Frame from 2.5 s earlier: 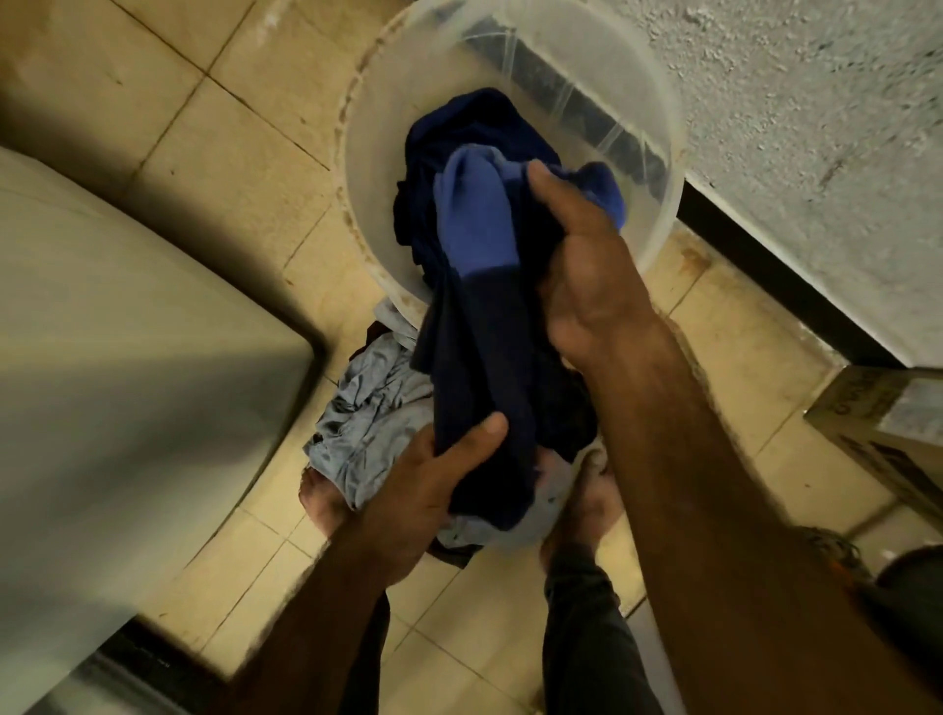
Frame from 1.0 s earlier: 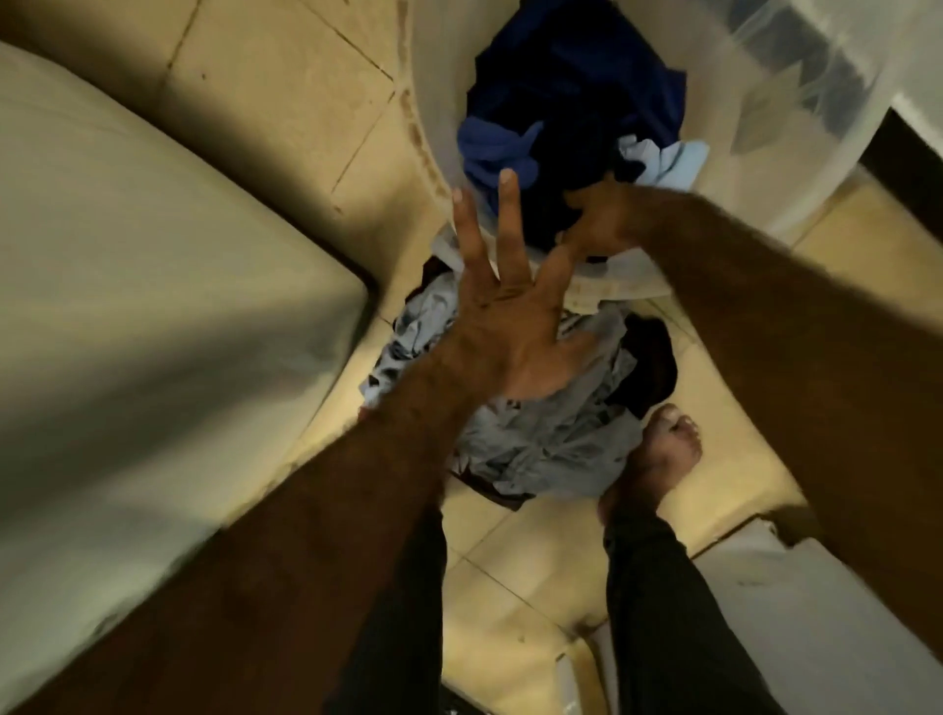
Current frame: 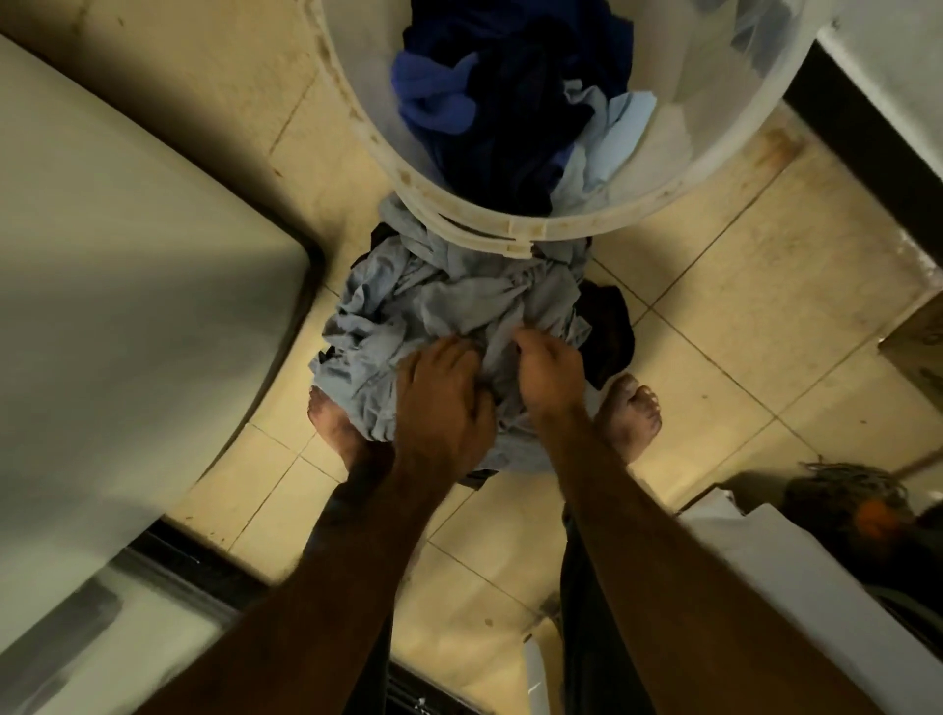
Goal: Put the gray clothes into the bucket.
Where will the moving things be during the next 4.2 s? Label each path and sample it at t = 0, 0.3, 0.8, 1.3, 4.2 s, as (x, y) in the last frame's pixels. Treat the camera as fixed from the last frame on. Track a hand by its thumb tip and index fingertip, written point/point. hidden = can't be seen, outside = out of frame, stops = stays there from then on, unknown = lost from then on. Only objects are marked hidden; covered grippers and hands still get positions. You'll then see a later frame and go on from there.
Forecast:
gray cloth: (460, 324) (467, 380) hidden hidden (570, 187)
left hand: (490, 394)/(489, 377) (570, 483)/(567, 445) (682, 479)/(654, 393) (598, 15)/(602, 54) (528, 128)/(544, 172)
right hand: (516, 318)/(510, 326) (499, 407)/(505, 383) (631, 44)/(604, 26) (565, 244)/(525, 260) unknown

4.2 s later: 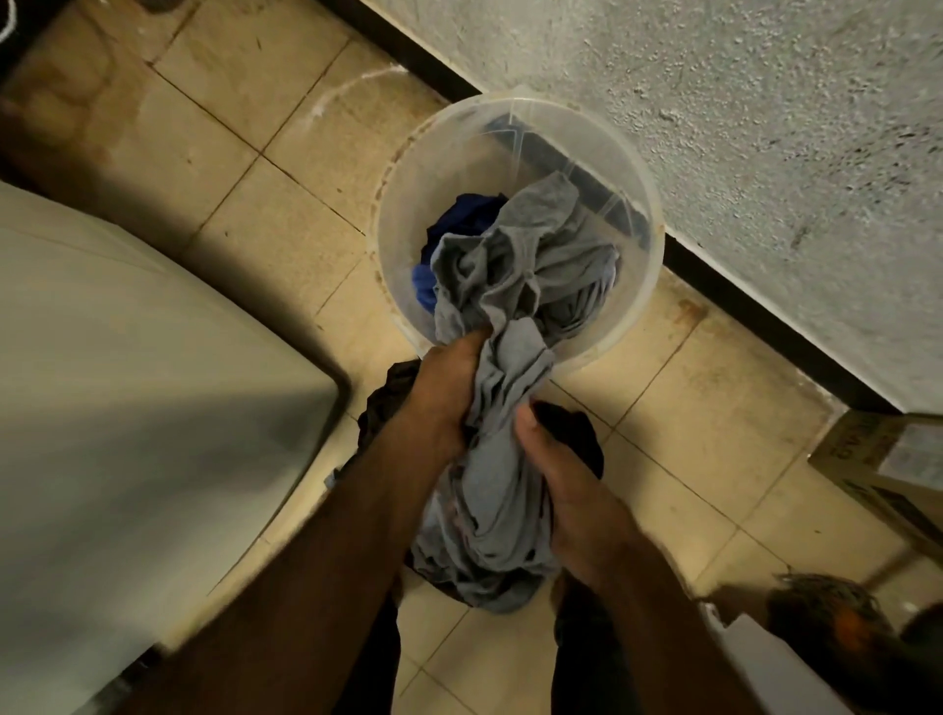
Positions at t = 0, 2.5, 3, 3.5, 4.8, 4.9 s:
gray cloth: (504, 376) (507, 325) (510, 320) (513, 314) (513, 259) (521, 256)

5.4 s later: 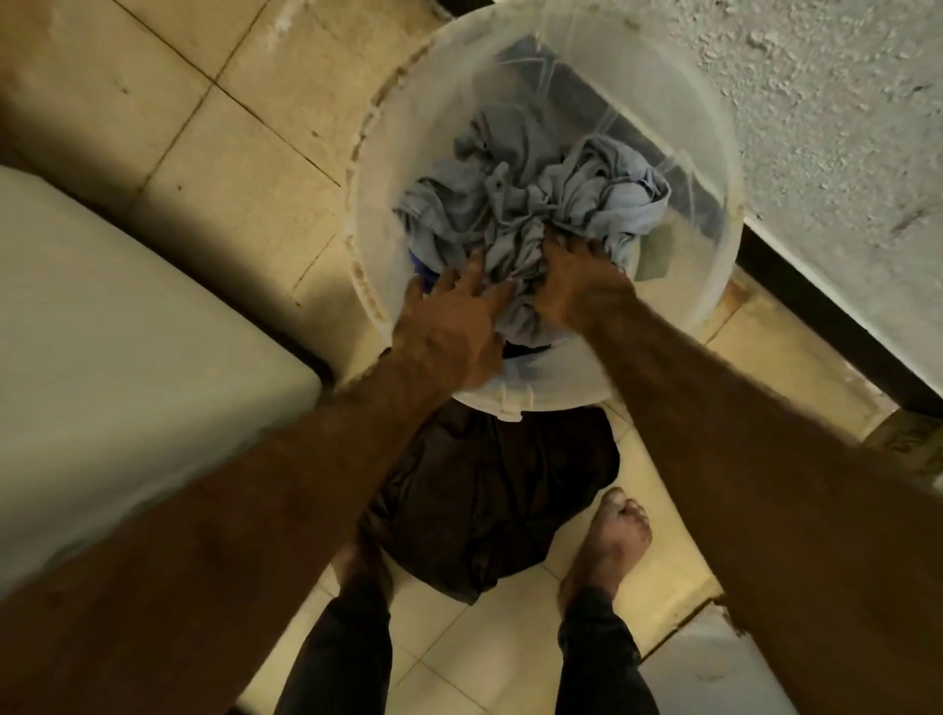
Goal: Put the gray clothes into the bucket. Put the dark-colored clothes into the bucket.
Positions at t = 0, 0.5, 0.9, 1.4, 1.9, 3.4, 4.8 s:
gray cloth: (528, 214) (540, 248) stops
dark brown cloth: (486, 494) (486, 494) (486, 494) (467, 477) (463, 555) (534, 508) (529, 448)
left hand: (500, 336)/(509, 270) (503, 431)/(503, 403) (427, 512)/(378, 477) (483, 524)/(479, 528) (488, 578)/(495, 583) (493, 439)/(553, 479) (454, 469)/(514, 459)
right hand: (530, 282)/(550, 225) (542, 403)/(548, 395) (501, 549)/(506, 531) (481, 490)/(501, 480) (540, 535)/(536, 546) (562, 409)/(569, 376) (567, 298)/(569, 272)

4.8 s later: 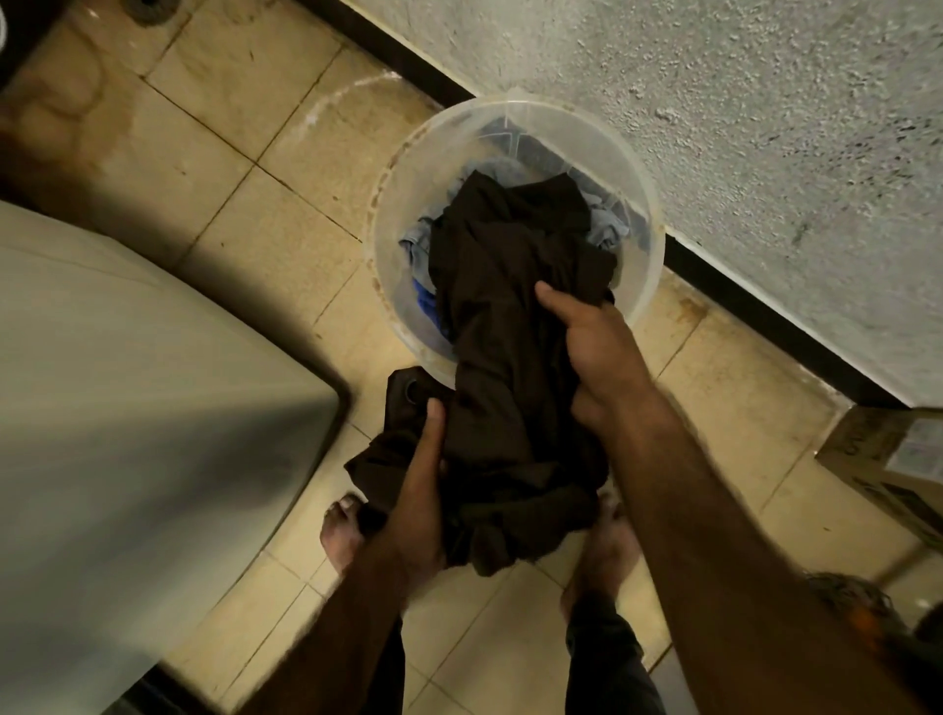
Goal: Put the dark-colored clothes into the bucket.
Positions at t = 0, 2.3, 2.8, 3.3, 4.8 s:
dark brown cloth: (504, 376) (499, 309) (537, 323) (508, 335) (492, 326)
left hand: (453, 401)/(500, 409) (496, 282)/(516, 298) unknown
right hand: (530, 284)/(533, 271) (468, 335)/(492, 309) (612, 285)/(669, 239) (507, 313)/(518, 254) (526, 321)/(575, 266)

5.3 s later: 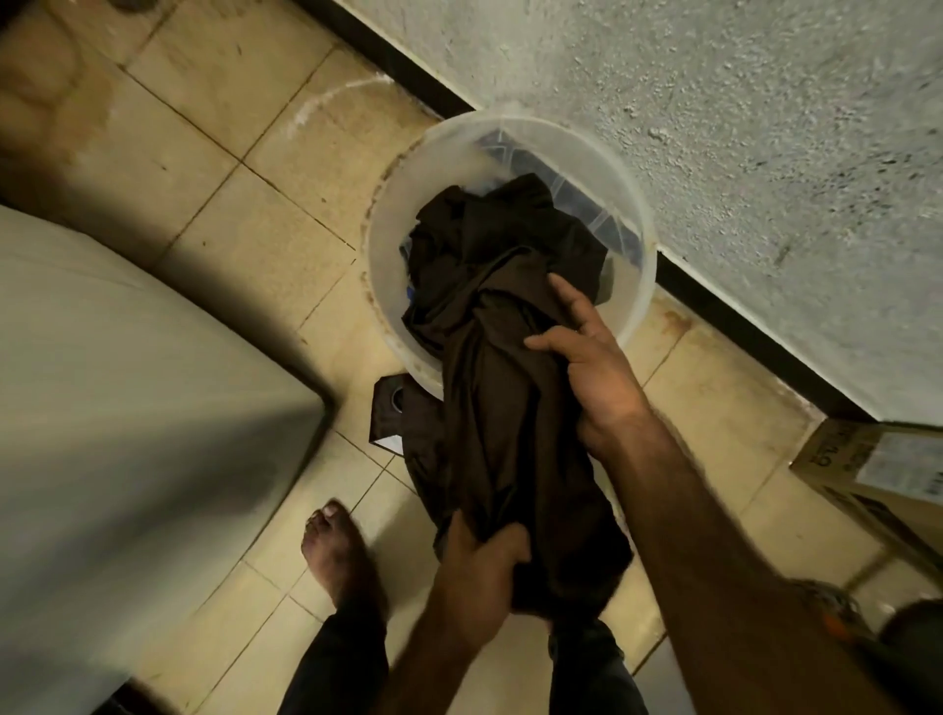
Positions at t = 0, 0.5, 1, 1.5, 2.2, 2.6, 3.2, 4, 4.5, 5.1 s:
dark brown cloth: (508, 376) (508, 374) (513, 358) (510, 338) (516, 324) (512, 331) (513, 328) (515, 336) (542, 333) (524, 262)
left hand: (531, 550)/(542, 498) (512, 404)/(534, 398) (496, 350)/(519, 363) (541, 384)/(546, 379) (518, 352)/(551, 367) (536, 396)/(540, 381) (508, 339)/(546, 358) (518, 359)/(514, 353) (521, 458)/(536, 461) (497, 306)/(518, 307)
right hand: (519, 341)/(537, 280) (565, 374)/(526, 384) (505, 404)/(515, 382) (513, 314)/(529, 319) (515, 384)/(511, 377) (513, 289)/(507, 318) (510, 391)/(502, 378) (475, 444)/(462, 434) (531, 322)/(516, 324) (586, 359)/(615, 332)

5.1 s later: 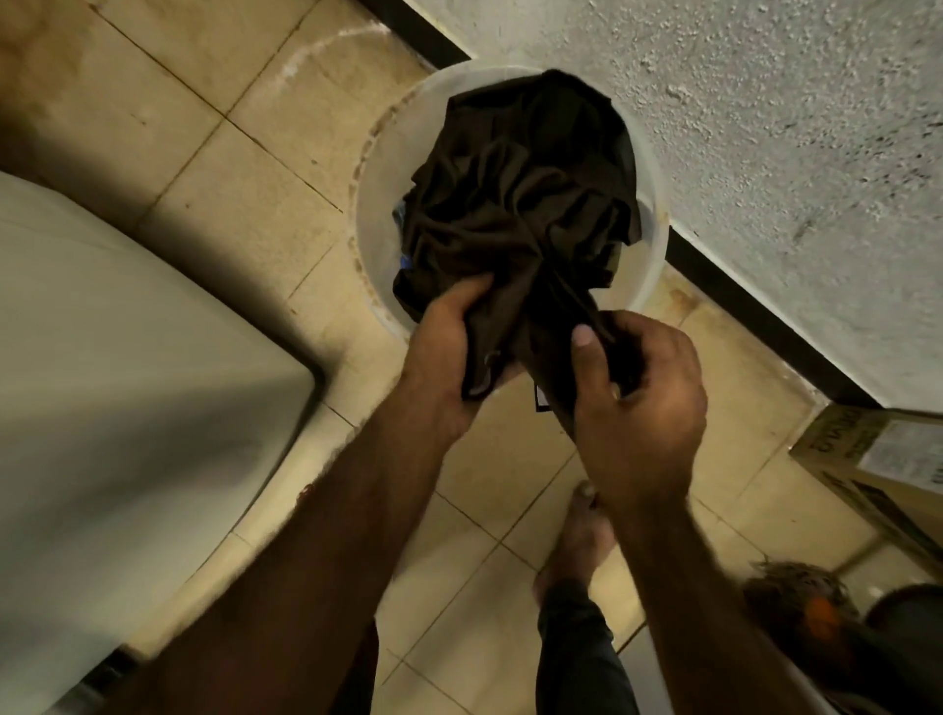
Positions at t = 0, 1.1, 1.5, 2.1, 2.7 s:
dark brown cloth: (523, 229) (511, 224) (512, 211) (507, 225) (503, 240)
left hand: (493, 277)/(516, 280) (485, 325)/(483, 260) (471, 293)/(464, 252) (465, 260)/(467, 256) (492, 279)/(495, 268)
right hand: (588, 337)/(620, 308) (528, 345)/(555, 349) (527, 323)/(543, 319) (482, 324)/(492, 311) (488, 314)/(489, 310)

